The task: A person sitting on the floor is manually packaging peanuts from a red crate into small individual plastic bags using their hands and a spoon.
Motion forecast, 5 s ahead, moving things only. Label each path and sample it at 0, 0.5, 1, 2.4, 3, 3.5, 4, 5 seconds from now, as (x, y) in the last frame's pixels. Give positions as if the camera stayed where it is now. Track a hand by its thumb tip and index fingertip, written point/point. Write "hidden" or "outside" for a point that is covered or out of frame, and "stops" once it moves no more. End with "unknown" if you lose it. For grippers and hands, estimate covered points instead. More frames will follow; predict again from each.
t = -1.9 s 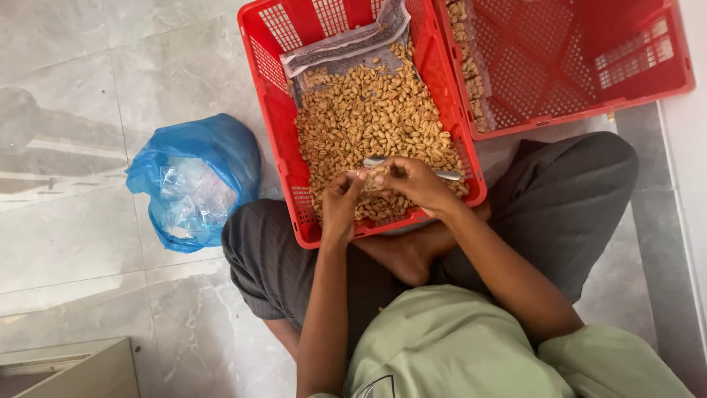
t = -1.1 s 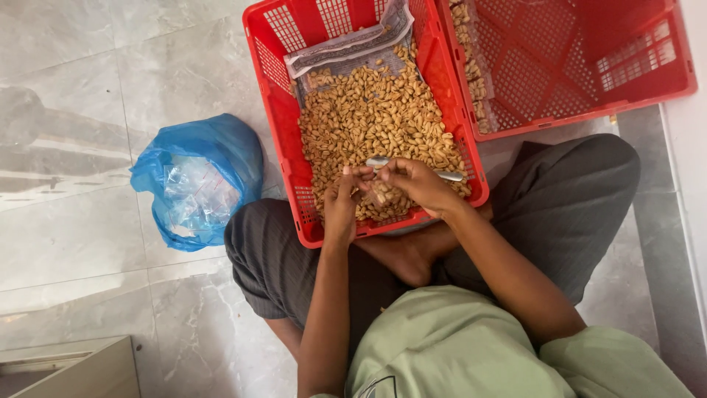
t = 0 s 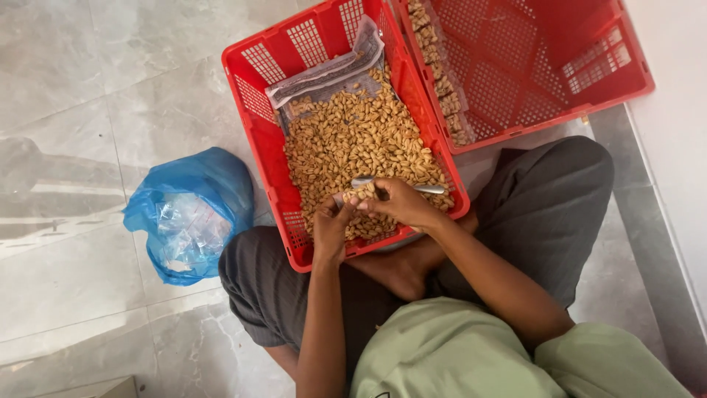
right hand: (360, 204)/(363, 200) (365, 190)/(361, 190) (367, 196)/(363, 186) (371, 194)/(367, 182) (366, 201)/(368, 196) (374, 173)/(365, 182) (369, 194)/(367, 185) (372, 206)/(370, 186)

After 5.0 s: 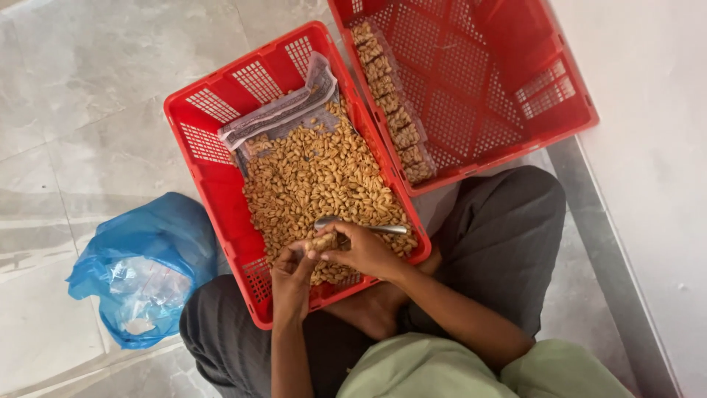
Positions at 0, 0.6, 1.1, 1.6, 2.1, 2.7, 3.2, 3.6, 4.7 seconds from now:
small filled peanut packet: (318, 243) (319, 241) (323, 237) (373, 198) (451, 147) (444, 160) (447, 159) (444, 168) (432, 205)
left hand: (319, 250)/(313, 245) (316, 246)/(316, 239) (329, 252)/(312, 225) (331, 247)/(301, 221) (326, 238)/(313, 215) (326, 238)/(314, 215) (327, 235)/(316, 214) (339, 224)/(339, 209) (152, 277)/(136, 276)
right hand: (320, 260)/(318, 237) (325, 243)/(323, 236) (326, 251)/(320, 215) (388, 199)/(379, 189) (464, 136)/(453, 138) (455, 152)/(448, 149) (456, 158)/(453, 148) (435, 147)/(439, 143) (375, 259)/(372, 250)

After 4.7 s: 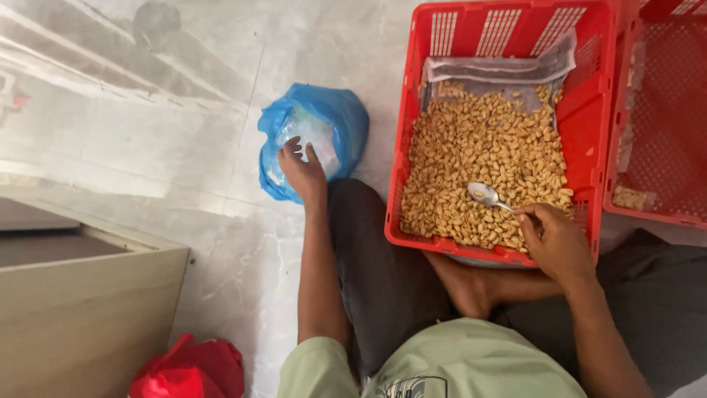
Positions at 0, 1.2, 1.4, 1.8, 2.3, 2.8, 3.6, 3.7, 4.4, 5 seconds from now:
small clear plastic bag: hidden (356, 161) (455, 180) (511, 187) (518, 187) (518, 184) (480, 191) stops
bunch of empty clear plastic bags: (310, 138) (359, 171) (450, 201) (472, 216) (302, 169) (317, 167) hidden hidden hidden hidden
left hand: (310, 147)/(299, 140) (348, 182)/(341, 171) (437, 202)/(432, 187) (459, 217)/(455, 201) (294, 176)/(286, 178) (403, 170)/(370, 150) (464, 193)/(468, 167) (465, 195)/(466, 164) (475, 196)/(473, 189) (479, 201)/(478, 198)
right hand: (526, 221)/(523, 213) (518, 216)/(513, 209) (518, 196)/(509, 187) (532, 182)/(533, 183) (533, 189)/(536, 187) (516, 192)/(535, 177) (493, 197)/(496, 177) (490, 199)/(489, 184) (489, 197)/(487, 193) (478, 206)/(480, 201)

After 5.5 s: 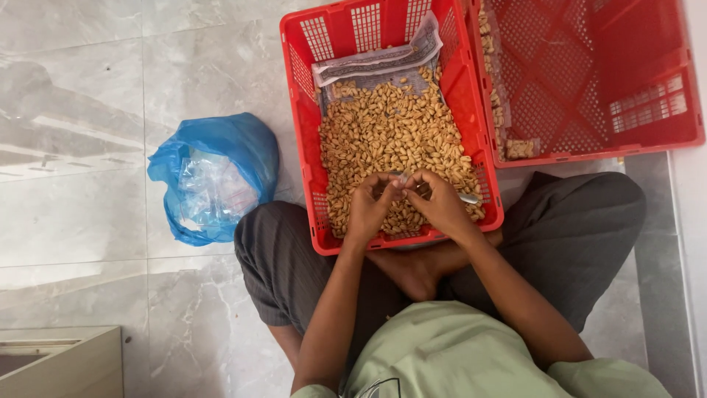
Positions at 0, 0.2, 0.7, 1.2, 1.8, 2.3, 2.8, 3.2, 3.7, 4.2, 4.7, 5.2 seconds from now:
small clear plastic bag: (402, 181) (403, 182) (401, 181) (405, 181) (404, 183) (404, 182) (406, 182) (405, 183) (408, 182) (413, 182) stops
left hand: (397, 184)/(399, 181) (400, 188)/(401, 179) (400, 189)/(398, 180) (406, 191)/(406, 183) (406, 190)/(406, 183) (404, 191)/(405, 183) (405, 192)/(404, 179) (402, 195)/(404, 177) (401, 192)/(409, 171) (405, 193)/(408, 186) (414, 202)/(421, 171) (417, 204)/(417, 175)
right hand: (407, 195)/(407, 189) (405, 196)/(407, 188) (406, 190)/(403, 186) (410, 186)/(407, 184) (410, 185)/(405, 184) (407, 186)/(405, 183) (407, 192)/(409, 189) (414, 189)/(416, 185) (416, 192)/(416, 178) (410, 193)/(415, 175) (415, 191)/(418, 186) (415, 188)/(413, 177)

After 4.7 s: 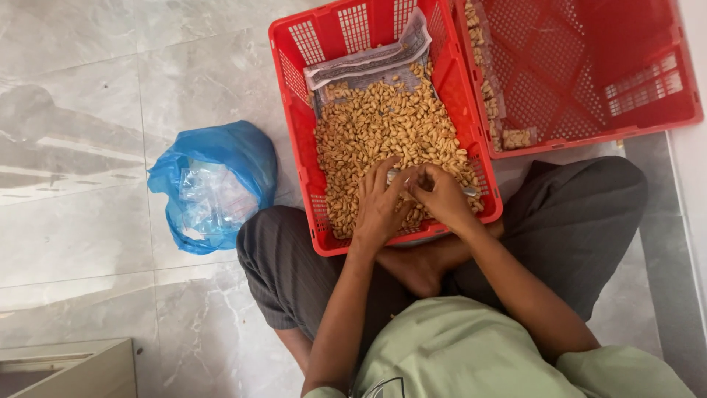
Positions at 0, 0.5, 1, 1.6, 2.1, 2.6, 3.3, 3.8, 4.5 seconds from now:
metal spoon: (433, 182) (433, 182) (433, 182) (425, 175) (423, 201) (441, 170) (418, 161) (441, 173) (437, 177)
small clear plastic bag: (410, 179) (414, 179) (393, 177) (379, 171) stops
left hand: (411, 199)/(415, 168) (414, 201)/(412, 171) (399, 182)/(388, 160) (392, 176)/(378, 155) (393, 177)/(375, 150) (394, 177)/(381, 154) (399, 178)/(381, 158) (398, 177)/(387, 152) (393, 176)/(383, 157)
right hand: (411, 188)/(414, 183) (411, 185)/(409, 174) (416, 171)/(415, 166) (434, 176)/(429, 171) (427, 198)/(421, 192) (463, 182)/(457, 173) (442, 173)/(436, 166) (461, 180)/(453, 174) (459, 187)/(449, 179)

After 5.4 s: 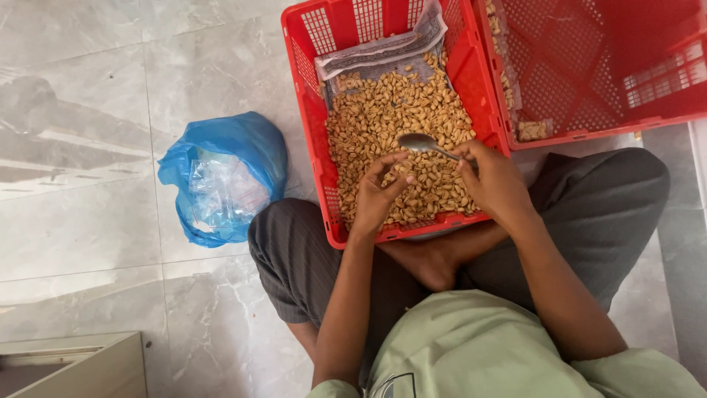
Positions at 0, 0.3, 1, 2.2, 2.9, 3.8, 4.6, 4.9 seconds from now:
metal spoon: (440, 150) (436, 186) (443, 153) (470, 111) (434, 127) (460, 131) (476, 129) (477, 129)
small clear plastic bag: (395, 174) (387, 170) (396, 173) (416, 188) (417, 194) (416, 193) (412, 192) (407, 188)
left hand: (413, 177)/(406, 155) (392, 170)/(386, 153) (411, 179)/(405, 154) (418, 191)/(430, 172) (426, 199)/(437, 179) (409, 184)/(434, 181) (416, 183)/(426, 179) (411, 178)/(422, 176)
right hand: (464, 166)/(454, 156) (457, 192)/(441, 190) (464, 169)/(453, 157) (451, 133)/(448, 126) (430, 154)/(432, 147) (448, 147)/(448, 141) (464, 145)/(468, 142) (468, 146)/(470, 143)

